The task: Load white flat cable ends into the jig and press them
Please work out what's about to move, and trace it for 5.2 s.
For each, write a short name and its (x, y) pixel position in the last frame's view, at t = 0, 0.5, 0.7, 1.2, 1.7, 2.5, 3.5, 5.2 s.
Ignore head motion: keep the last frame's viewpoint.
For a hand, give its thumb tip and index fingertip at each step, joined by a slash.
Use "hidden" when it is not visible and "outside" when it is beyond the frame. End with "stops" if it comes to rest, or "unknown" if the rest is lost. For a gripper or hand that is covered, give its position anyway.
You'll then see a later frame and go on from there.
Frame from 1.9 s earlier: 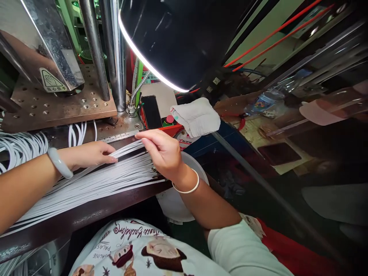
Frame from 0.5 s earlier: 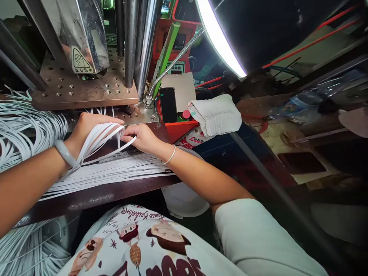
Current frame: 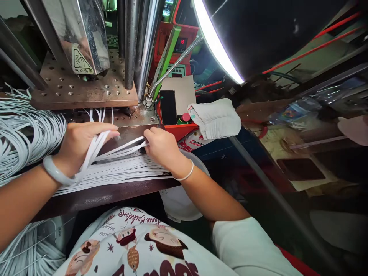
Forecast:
slotted metal jig bar: (122, 154) (130, 155) (128, 153) (129, 154) (126, 154) (127, 155) (128, 154) (123, 156)
bunch of white flat cables: (97, 150) (119, 173) (118, 173) (117, 180) (111, 182) (114, 181) (112, 186) (121, 183)
left hand: (120, 135)/(120, 135) (118, 148)/(123, 152) (116, 147)/(123, 150) (121, 152)/(127, 155) (114, 153)/(120, 155) (113, 152)/(118, 154) (110, 151)/(112, 153) (95, 152)/(102, 146)
right hand: (145, 141)/(140, 141) (136, 154)/(130, 158) (134, 152)/(129, 155) (136, 156)/(131, 158) (144, 152)/(131, 149) (141, 152)/(136, 156) (162, 141)/(153, 138) unknown

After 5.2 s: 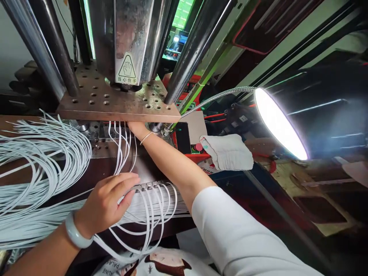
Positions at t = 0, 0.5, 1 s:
bunch of white flat cables: (122, 147) (122, 147) (129, 157)
left hand: (130, 185)/(139, 179) (99, 143)/(101, 133) (112, 128)/(110, 129)

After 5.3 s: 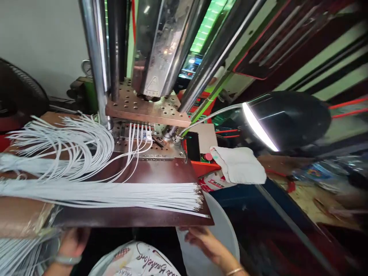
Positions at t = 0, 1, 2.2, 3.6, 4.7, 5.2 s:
slotted metal jig bar: hidden (155, 157) (155, 157) (151, 176) (166, 176) (167, 177)
bunch of white flat cables: hidden hidden hidden (140, 165) (152, 185) (158, 188)
left hand: (79, 205)/(84, 200) (86, 206)/(80, 197) (151, 186)/(142, 183) (164, 157)/(159, 159) (163, 169)/(164, 170) (158, 166)/(160, 168)
right hand: (187, 220)/(191, 222) (184, 217)/(175, 212) (211, 166)/(213, 161) (165, 180)/(162, 175) (172, 173)/(168, 174) (173, 175)/(169, 176)

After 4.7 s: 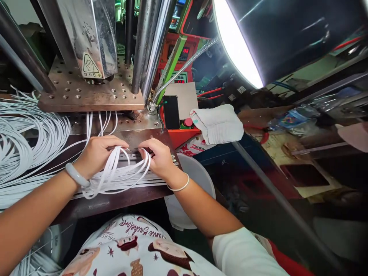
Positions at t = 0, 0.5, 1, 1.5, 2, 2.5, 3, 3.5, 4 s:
slotted metal jig bar: (131, 156) (134, 156) (134, 156) (134, 155) (134, 154) (130, 155) (131, 155) (138, 153) (136, 155)
bunch of white flat cables: (115, 169) (125, 171) (122, 184) (125, 179) (125, 179) (124, 181) (124, 180) (129, 180) (124, 180)
left hand: (125, 149)/(129, 150) (121, 146)/(127, 148) (126, 152)/(132, 157) (118, 152)/(125, 152) (118, 151)/(123, 152) (112, 145)/(119, 147) (117, 151)/(122, 154) (120, 159)/(127, 160) unknown
right hand: (139, 150)/(135, 153) (141, 152)/(138, 155) (136, 157)/(134, 163) (149, 152)/(139, 147) (153, 148)/(143, 145) (143, 151)/(138, 156) (142, 158)/(138, 162) (169, 154)/(169, 162) (153, 149)/(149, 154)

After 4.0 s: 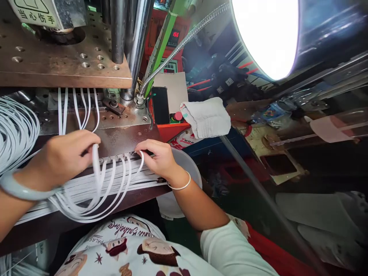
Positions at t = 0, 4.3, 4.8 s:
slotted metal jig bar: (120, 158) (80, 100) hidden
bunch of white flat cables: (106, 188) (80, 133) (82, 132)
right hand: (139, 150)/(135, 156) (100, 94)/(93, 92) (84, 103)/(84, 103)

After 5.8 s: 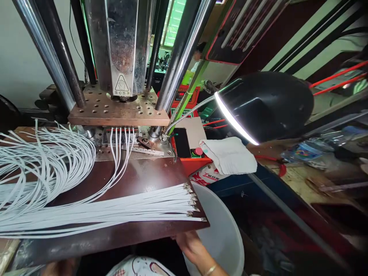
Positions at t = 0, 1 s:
left hand: (68, 238)/(64, 218) (81, 275)/(85, 263)
right hand: (181, 224)/(177, 229) (143, 274)/outside

